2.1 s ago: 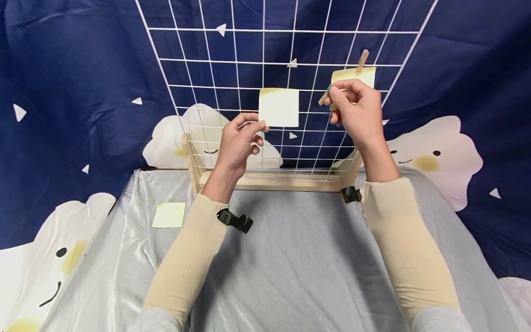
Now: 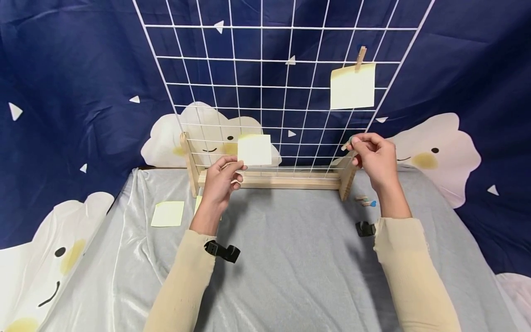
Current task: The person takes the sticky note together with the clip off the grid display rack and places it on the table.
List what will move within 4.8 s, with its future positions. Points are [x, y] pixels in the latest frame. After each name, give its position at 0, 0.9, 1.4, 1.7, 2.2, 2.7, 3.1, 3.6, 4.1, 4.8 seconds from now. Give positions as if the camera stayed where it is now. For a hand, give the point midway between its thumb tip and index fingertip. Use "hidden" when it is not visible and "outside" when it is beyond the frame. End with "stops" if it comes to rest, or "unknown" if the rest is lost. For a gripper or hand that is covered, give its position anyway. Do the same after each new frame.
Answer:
yellow sticky note: [255, 149] [250, 168] [247, 175] [247, 182] [247, 189] [244, 198] [243, 202] [241, 203] [242, 204] [248, 208]
wooden clip with green decoration: [346, 145] [354, 160] [360, 170] [362, 176] [364, 184] [361, 196] [363, 201] [361, 204] stops
left hand: [247, 161] [244, 180] [242, 187] [242, 192] [241, 200] [240, 208] [239, 211] [237, 212] stops
right hand: [357, 140] [364, 156] [371, 166] [374, 173] [375, 181] [375, 192] [374, 197] [373, 201] [375, 204] [378, 186]

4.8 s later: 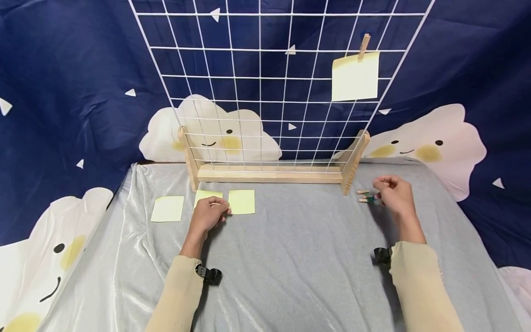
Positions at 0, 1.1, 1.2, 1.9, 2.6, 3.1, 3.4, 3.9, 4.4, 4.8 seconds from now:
left hand: [235, 205] [249, 190] [251, 189] [262, 176] [280, 158] [291, 151] [299, 142] [312, 132] [323, 123] [327, 115]
right hand: [380, 180] [386, 149] [387, 144] [390, 117] [395, 87] [392, 77] [389, 71] [389, 62] [385, 53] [383, 48]

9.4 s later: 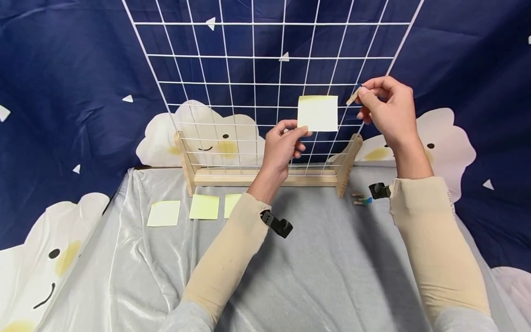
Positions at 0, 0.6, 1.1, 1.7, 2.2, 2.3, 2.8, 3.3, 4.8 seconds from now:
yellow sticky note: [318, 113] [304, 122] [298, 126] [292, 140] [288, 149] [288, 151] [286, 160] [280, 168] [273, 189]
wooden clip with blue decoration: [353, 97] [357, 104] [358, 109] [354, 126] [357, 139] [358, 140] [363, 147] [362, 155] [355, 181]
left hand: [310, 128] [297, 136] [291, 140] [287, 153] [284, 162] [284, 164] [282, 171] [277, 179] [272, 198]
right hand: [365, 91] [368, 98] [368, 104] [366, 119] [368, 132] [369, 134] [371, 140] [372, 149] [366, 177]

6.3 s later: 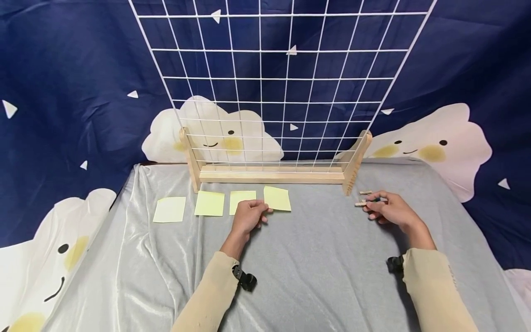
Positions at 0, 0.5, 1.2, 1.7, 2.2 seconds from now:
left hand: [275, 205] [272, 208] [270, 212] [269, 211] [258, 203]
right hand: [371, 200] [373, 200] [375, 201] [374, 195] [366, 189]

